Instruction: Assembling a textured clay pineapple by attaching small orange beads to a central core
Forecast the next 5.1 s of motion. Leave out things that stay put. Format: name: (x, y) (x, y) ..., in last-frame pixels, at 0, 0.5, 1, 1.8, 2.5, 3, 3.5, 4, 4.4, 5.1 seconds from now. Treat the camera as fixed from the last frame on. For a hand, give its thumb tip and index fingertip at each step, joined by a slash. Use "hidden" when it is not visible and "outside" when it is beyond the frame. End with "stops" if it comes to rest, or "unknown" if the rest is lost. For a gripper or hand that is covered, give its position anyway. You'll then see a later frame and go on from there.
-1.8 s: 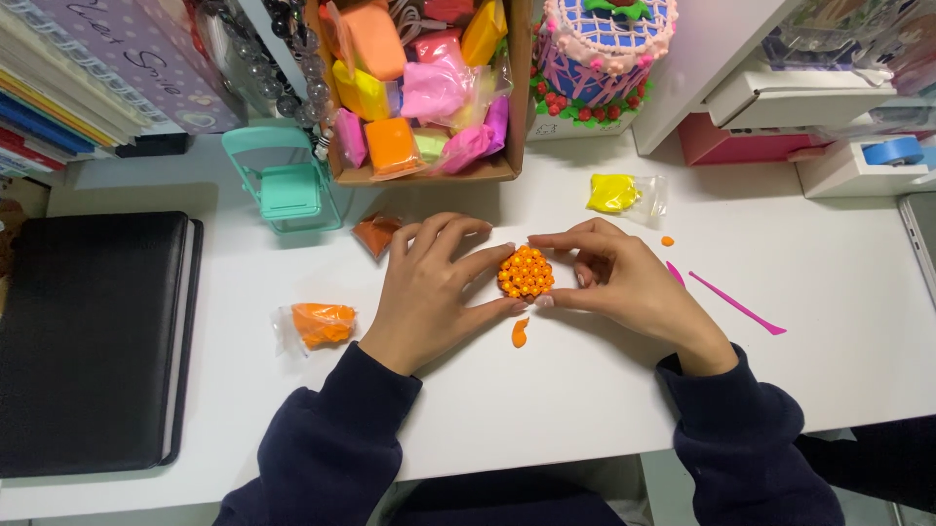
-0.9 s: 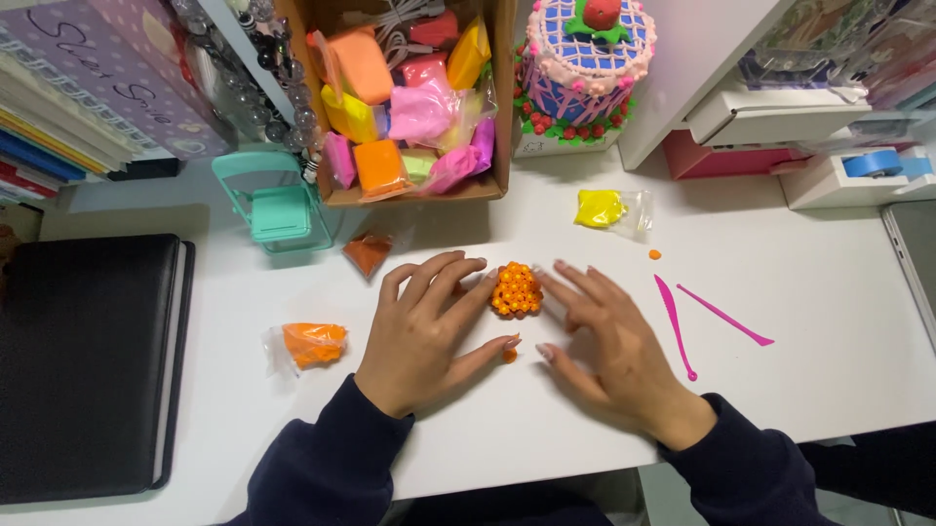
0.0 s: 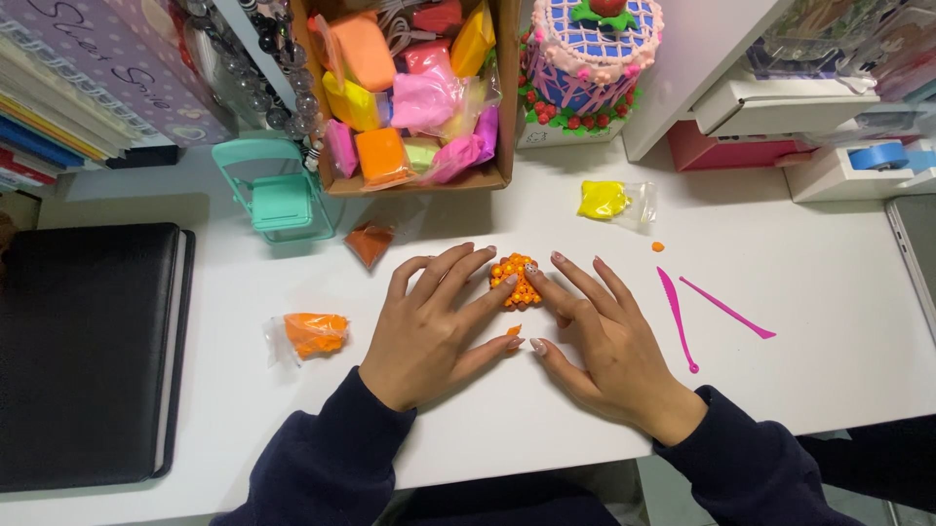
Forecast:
left hand: (521, 333)/(514, 279) (519, 333)/(505, 264) (522, 331)/(507, 259) (525, 341)/(508, 260) (524, 343)/(505, 262) (527, 348)/(521, 278) (520, 352)/(489, 256) (518, 358)/(489, 259) stops
right hand: (536, 339)/(538, 294) (535, 335)/(543, 291) (528, 322)/(528, 277) (549, 328)/(549, 298) (551, 347)/(548, 314) (553, 355)/(540, 307) (541, 363)/(527, 309) (528, 370)/(507, 310) (511, 359)/(495, 299) (520, 340)/(511, 294)

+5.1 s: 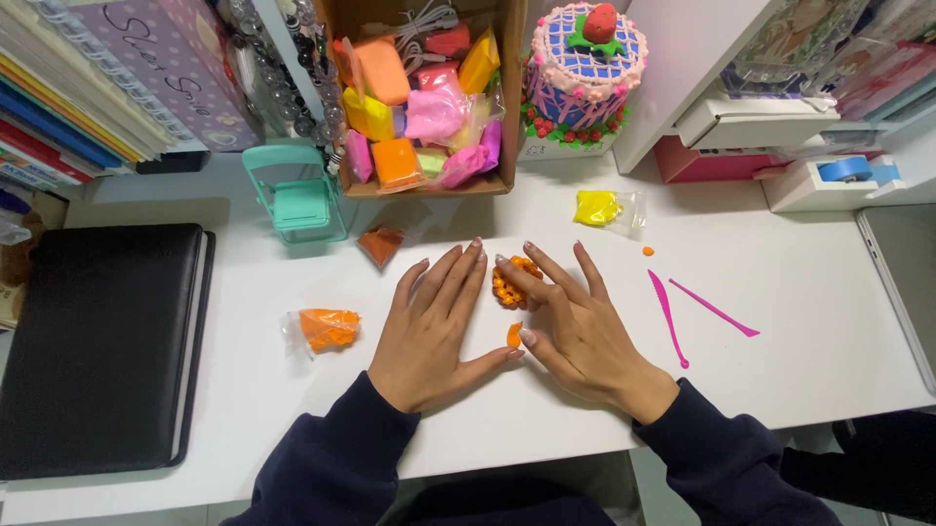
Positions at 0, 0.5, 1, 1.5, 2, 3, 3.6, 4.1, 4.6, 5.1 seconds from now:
small strip of orange clay: (513, 336) (513, 336) (513, 336) (513, 336) (513, 336) (513, 336) (521, 350) (558, 339) stops
small piece of yellow clay: hidden hidden hidden hidden hidden (409, 355) (481, 365) (539, 373) (540, 385) (540, 393)
left hand: (521, 354)/(488, 255) (521, 354)/(501, 260) (522, 348)/(517, 269) (526, 344)/(517, 263) (507, 322)/(467, 238) (419, 349)/(411, 322) (418, 353)/(417, 349) (535, 373)/(528, 348) (538, 387)/(533, 367) (534, 385)/(531, 366)
right hand: (522, 330)/(514, 289) (543, 320)/(543, 297) (558, 336)/(549, 309) (568, 335)/(549, 301) (605, 311)/(596, 311) (518, 349)/(523, 331) (522, 356)/(531, 351) (547, 386)/(547, 354) (547, 390)/(542, 381) (545, 388)/(545, 385)

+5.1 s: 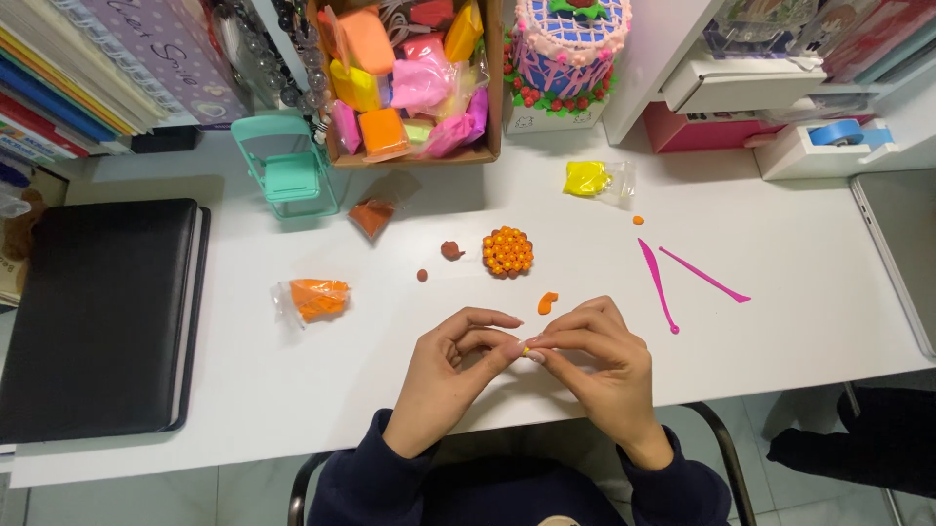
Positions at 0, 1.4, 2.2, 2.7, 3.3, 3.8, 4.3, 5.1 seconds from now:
small strip of orange clay: (547, 302) (547, 302) (547, 302) (547, 302) (547, 302) (541, 305) (524, 314) (524, 338)
small piece of yellow clay: (526, 352) hidden hidden (451, 311) (442, 316) (442, 316) hidden hidden
left hand: (520, 345)/(518, 329) (454, 312)/(454, 306) (456, 314)/(457, 311) (456, 318)/(459, 306) (450, 316)/(447, 291) (467, 315)/(459, 292) (533, 320)/(534, 295) (530, 324)/(534, 319)
right hand: (532, 349)/(532, 346) (526, 371)/(513, 330) (535, 375)/(521, 330) (544, 376)/(537, 321) (536, 389)/(574, 357) (553, 303)/(550, 296) (530, 316)/(532, 307) (538, 320)/(544, 319)

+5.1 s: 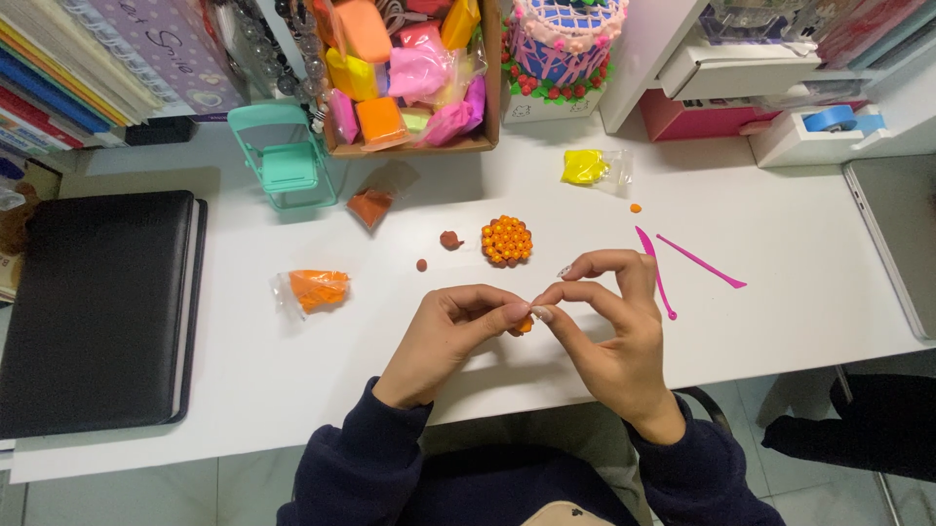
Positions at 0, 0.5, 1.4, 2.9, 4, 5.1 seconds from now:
small strip of orange clay: (524, 323) (518, 315) (490, 281) (497, 292) (516, 312) (510, 308)
left hand: (529, 310)/(532, 305) (518, 300)/(523, 299) (486, 284)/(492, 258) (493, 287)/(502, 272) (512, 304)/(514, 293) (513, 296)/(514, 291)
right hand: (537, 305)/(543, 303) (551, 301)/(544, 293) (583, 303)/(568, 270) (623, 299)/(543, 309) (526, 316)/(528, 300) (520, 304)/(521, 299)

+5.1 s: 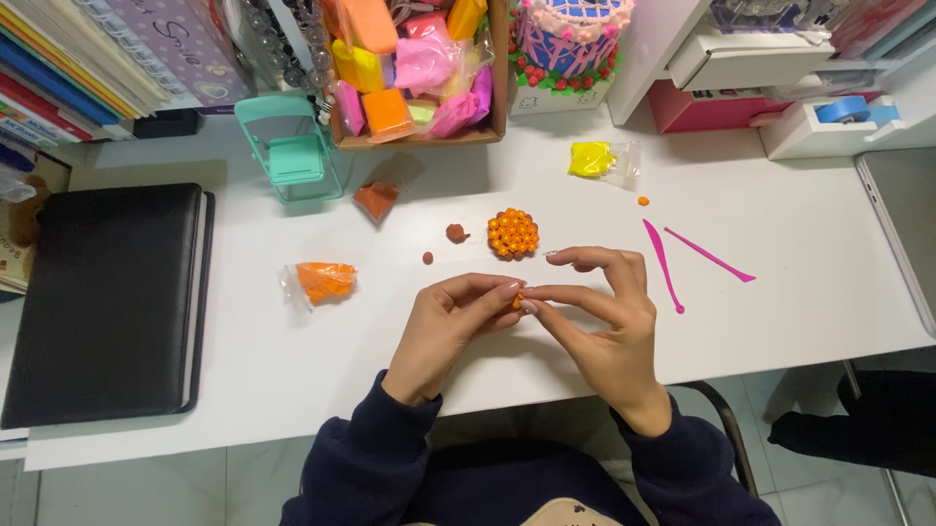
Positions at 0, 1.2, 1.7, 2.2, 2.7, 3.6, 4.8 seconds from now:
small strip of orange clay: (518, 301) (513, 290) (515, 278) (517, 258) (517, 263) (510, 272) (504, 266)
left hand: (520, 289)/(521, 285) (510, 283)/(515, 274) (511, 271)/(513, 259) (504, 259)/(508, 248) (512, 260)/(513, 250) (530, 277)/(519, 259) (497, 264)/(498, 247)
right hand: (528, 298)/(529, 292) (524, 289)/(524, 290) (523, 273)/(525, 273) (545, 255)/(539, 251) (521, 267)/(523, 259) (530, 267)/(532, 277) (590, 293)/(581, 268)

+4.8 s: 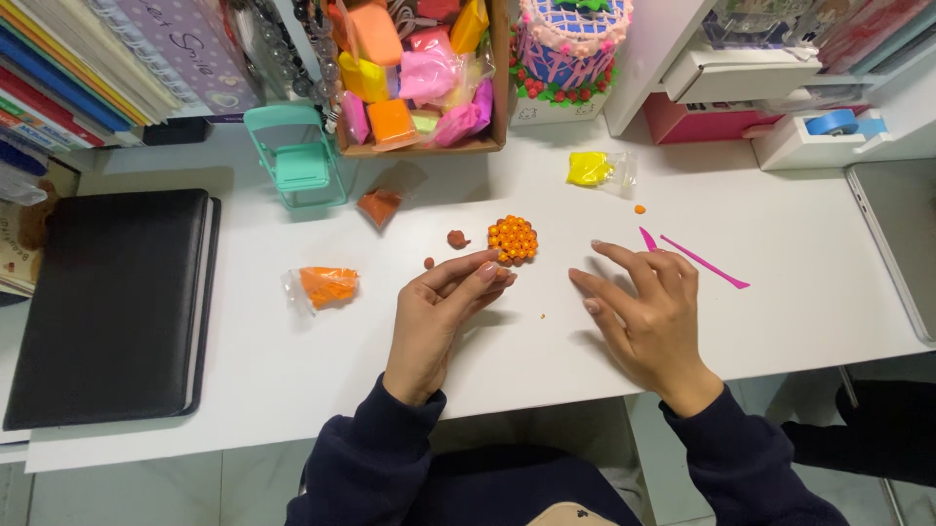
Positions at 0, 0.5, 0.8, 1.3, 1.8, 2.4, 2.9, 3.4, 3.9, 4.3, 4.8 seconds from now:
tiny orange clay bead: hidden (570, 287) (570, 287) hidden hidden hidden (565, 261) (573, 260) (581, 259) (550, 272) (550, 270)
right hand: (586, 298)/(577, 274) (658, 271)/(589, 269) (624, 287)/(580, 274) (649, 271)/(562, 282) (607, 284)/(537, 310) (601, 293)/(539, 314) (610, 248)/(566, 253) (572, 260)/(577, 255) (591, 249)/(589, 248) (556, 273)/(561, 265) (574, 241)/(568, 253)

